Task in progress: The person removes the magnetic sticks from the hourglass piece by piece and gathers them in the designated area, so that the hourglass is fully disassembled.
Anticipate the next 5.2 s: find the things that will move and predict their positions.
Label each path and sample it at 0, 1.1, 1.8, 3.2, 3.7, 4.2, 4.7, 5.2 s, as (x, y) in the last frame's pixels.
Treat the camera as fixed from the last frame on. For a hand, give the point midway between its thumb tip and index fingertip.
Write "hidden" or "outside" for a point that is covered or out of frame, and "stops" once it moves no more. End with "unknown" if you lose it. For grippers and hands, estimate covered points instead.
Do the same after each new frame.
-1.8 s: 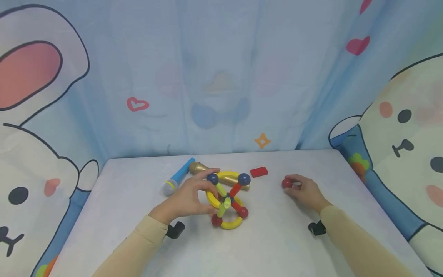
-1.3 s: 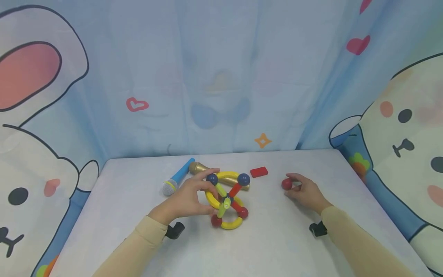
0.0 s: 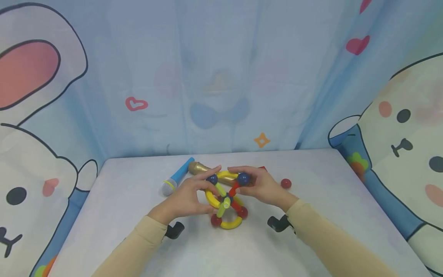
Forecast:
yellow curved magnetic stick: (212, 199) (211, 200) (206, 205) (167, 225) (167, 215) stops
left hand: (230, 202) (230, 204) (225, 208) (186, 225) (217, 187) (235, 182) stops

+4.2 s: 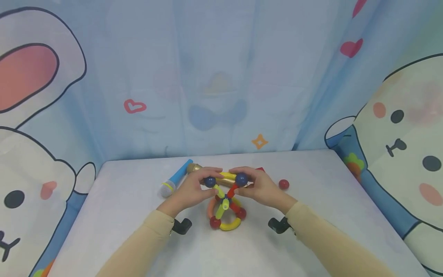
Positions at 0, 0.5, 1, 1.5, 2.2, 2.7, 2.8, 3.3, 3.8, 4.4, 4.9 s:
blue magnetic ball: (242, 179) (242, 180) (242, 180) (241, 180) (239, 179) (240, 180) (240, 180) (241, 180) (244, 178) (282, 174) (298, 183)
blue magnetic ball: (210, 182) (210, 182) (210, 181) (210, 184) (210, 194) stops
left hand: (233, 183) (234, 184) (233, 185) (233, 186) (233, 191) (236, 194) stops
right hand: (244, 181) (250, 181) (249, 181) (248, 181) (244, 181) (246, 182) (246, 182) (246, 182) (248, 180) (288, 172) (305, 181)

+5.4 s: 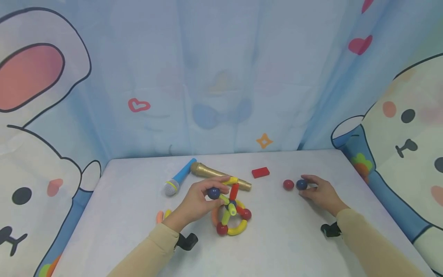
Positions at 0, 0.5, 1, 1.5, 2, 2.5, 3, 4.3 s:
yellow curved magnetic stick: (230, 181) (230, 181) (231, 181) (230, 180) (229, 180) (227, 180) (223, 180) (220, 180)
right hand: (311, 183) (315, 177) (247, 181) (244, 189) (246, 197) (242, 199) (239, 199) (236, 195)

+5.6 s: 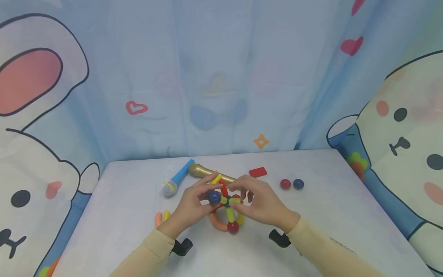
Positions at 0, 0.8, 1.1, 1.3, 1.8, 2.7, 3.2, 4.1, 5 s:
blue magnetic ball: (215, 197) (217, 199) (219, 199) (218, 199) (220, 199) (223, 194) (238, 189) (301, 198) hidden
yellow curved magnetic stick: (216, 180) (214, 184) (213, 186) (213, 186) (213, 187) (212, 187) (197, 196) (180, 220) (179, 229)
left hand: (234, 193) (233, 191) (230, 191) (230, 192) (231, 193) (229, 190) (216, 202) (199, 221) (230, 197)
right hand: (241, 196) (232, 198) (233, 198) (230, 199) (232, 198) (235, 194) (249, 190) (310, 196) (285, 192)

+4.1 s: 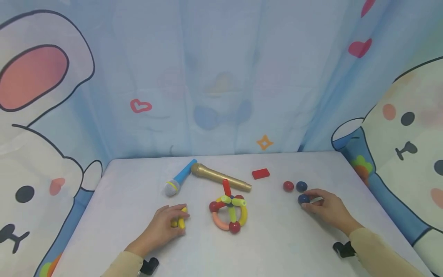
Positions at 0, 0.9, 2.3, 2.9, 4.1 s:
lime green magnetic stick: (239, 202) (239, 202) (245, 195) (319, 199) (316, 198)
left hand: (201, 221) (233, 197) (243, 198) stops
right hand: (313, 199) (288, 194) (250, 196) (325, 201) (319, 194)

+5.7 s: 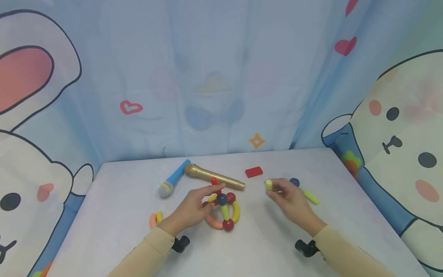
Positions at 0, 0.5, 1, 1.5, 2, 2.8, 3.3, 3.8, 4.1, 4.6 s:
lime green magnetic stick: (269, 185) (321, 194) (317, 194) stops
red magnetic stick: (215, 184) (215, 184) (215, 184) (215, 184) (219, 191) (227, 190) (238, 187) (329, 184) (326, 191) (325, 192)
left hand: (232, 193) (232, 193) (233, 194) (230, 186) (231, 186) (237, 201) stops
right hand: (278, 187) (335, 197) (333, 193) (254, 189) (232, 195) (236, 191) (248, 189) (338, 189) (337, 193) (337, 193)

